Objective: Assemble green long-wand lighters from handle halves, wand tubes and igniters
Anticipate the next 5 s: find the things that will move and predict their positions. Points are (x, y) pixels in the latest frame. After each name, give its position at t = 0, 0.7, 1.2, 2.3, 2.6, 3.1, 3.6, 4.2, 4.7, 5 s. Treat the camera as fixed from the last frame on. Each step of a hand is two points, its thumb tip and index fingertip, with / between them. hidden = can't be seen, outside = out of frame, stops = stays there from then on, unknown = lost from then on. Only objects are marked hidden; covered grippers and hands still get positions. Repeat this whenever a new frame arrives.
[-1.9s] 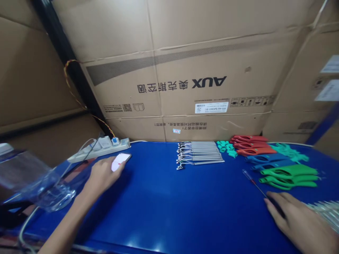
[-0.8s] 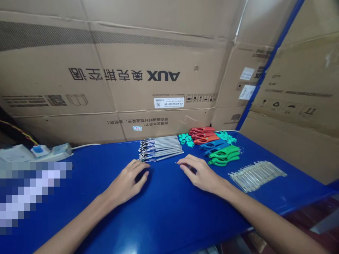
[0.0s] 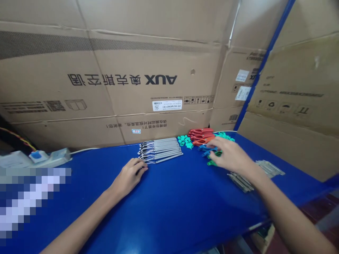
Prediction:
small screwdriver: (207, 146) (211, 153) (165, 160) hidden hidden hidden (175, 150) (175, 169) (176, 168) (177, 160)
green handle half: (217, 153) (206, 148) (148, 170) (150, 185) (144, 186) (143, 188) (158, 181) (164, 193) (165, 192) (165, 190)
green handle half: (217, 151) (206, 144) (149, 165) (152, 181) (148, 183) (162, 159) (160, 158) (161, 178) stops
left hand: (148, 167)/(148, 168) (153, 175)/(152, 163) (142, 177)/(147, 170) (156, 187)/(155, 183) (159, 185)/(152, 189) (146, 164)/(147, 177) (148, 171)/(145, 156) (148, 200)/(149, 189) (150, 199)/(148, 192) (149, 189)/(146, 190)
right hand: (211, 153)/(205, 150) (210, 157)/(205, 158) (164, 165)/(162, 161) (159, 182)/(157, 174) (144, 184)/(153, 173) (177, 135)/(178, 138) (175, 150)/(178, 154) (179, 171)/(170, 170) (182, 172)/(175, 167) (184, 163)/(179, 163)

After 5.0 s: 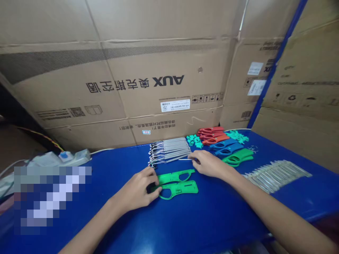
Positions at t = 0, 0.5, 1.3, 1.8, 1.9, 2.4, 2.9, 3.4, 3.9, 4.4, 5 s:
small screwdriver: (188, 159) (189, 167) (197, 170) stops
teal plastic trigger: hidden hidden hidden (243, 134) (244, 122) (215, 149) (175, 187) (173, 188) stops
right hand: (195, 162)/(189, 163) (195, 164)/(190, 167) (241, 134)/(245, 135) (241, 132)/(245, 135) (241, 125)/(242, 128) (171, 183)/(172, 183) (174, 189)/(172, 187) (177, 189)/(171, 190) (178, 190)/(177, 194) stops

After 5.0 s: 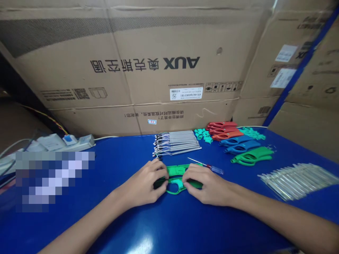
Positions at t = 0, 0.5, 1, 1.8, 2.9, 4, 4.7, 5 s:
left hand: (167, 182)/(168, 184) (167, 181)/(168, 184) (166, 183)/(168, 186) (166, 182)/(169, 185) (167, 183)/(169, 186) (167, 183)/(168, 186) (167, 180)/(166, 182) (164, 171)/(164, 171)
right hand: (186, 183)/(184, 188) (186, 183)/(184, 188) (186, 183)/(183, 188) (185, 184)/(182, 189) (184, 185)/(181, 189) (192, 185)/(178, 188) (192, 177)/(180, 179) (196, 161)/(187, 158)

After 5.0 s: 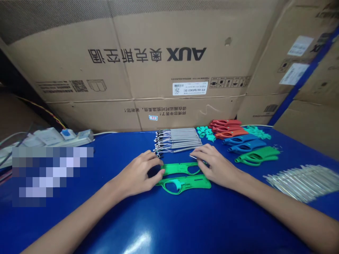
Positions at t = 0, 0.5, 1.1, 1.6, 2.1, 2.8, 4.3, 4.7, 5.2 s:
metal wand tube with wired igniter: (182, 150) (184, 149) (184, 153) (181, 150) (171, 153) (164, 162) (156, 182) stops
left hand: (164, 169)/(164, 169) (164, 171)/(163, 175) (163, 169)/(163, 172) (163, 167)/(163, 172) (166, 166)/(166, 160) (158, 160)/(162, 157) (151, 185)/(150, 186) (155, 180)/(152, 184) (153, 182)/(152, 185)
right hand: (198, 159)/(189, 156) (206, 151)/(196, 146) (203, 152)/(198, 152) (201, 148)/(197, 149) (195, 154)/(191, 155) (192, 161)/(186, 158) (191, 187)/(189, 190) stops

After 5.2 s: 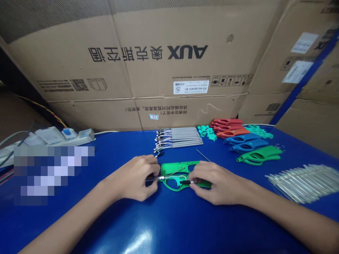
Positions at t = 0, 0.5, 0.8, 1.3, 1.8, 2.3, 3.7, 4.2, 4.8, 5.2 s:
metal wand tube with wired igniter: (156, 179) (156, 178) (156, 178) (154, 179) (128, 181) (127, 181) stops
left hand: (154, 181)/(153, 184) (155, 179)/(153, 182) (153, 180)/(151, 182) (175, 185)/(178, 176) (179, 184)/(179, 180) (177, 182)/(176, 180) (176, 181)/(178, 177) (179, 183)/(181, 180) stops

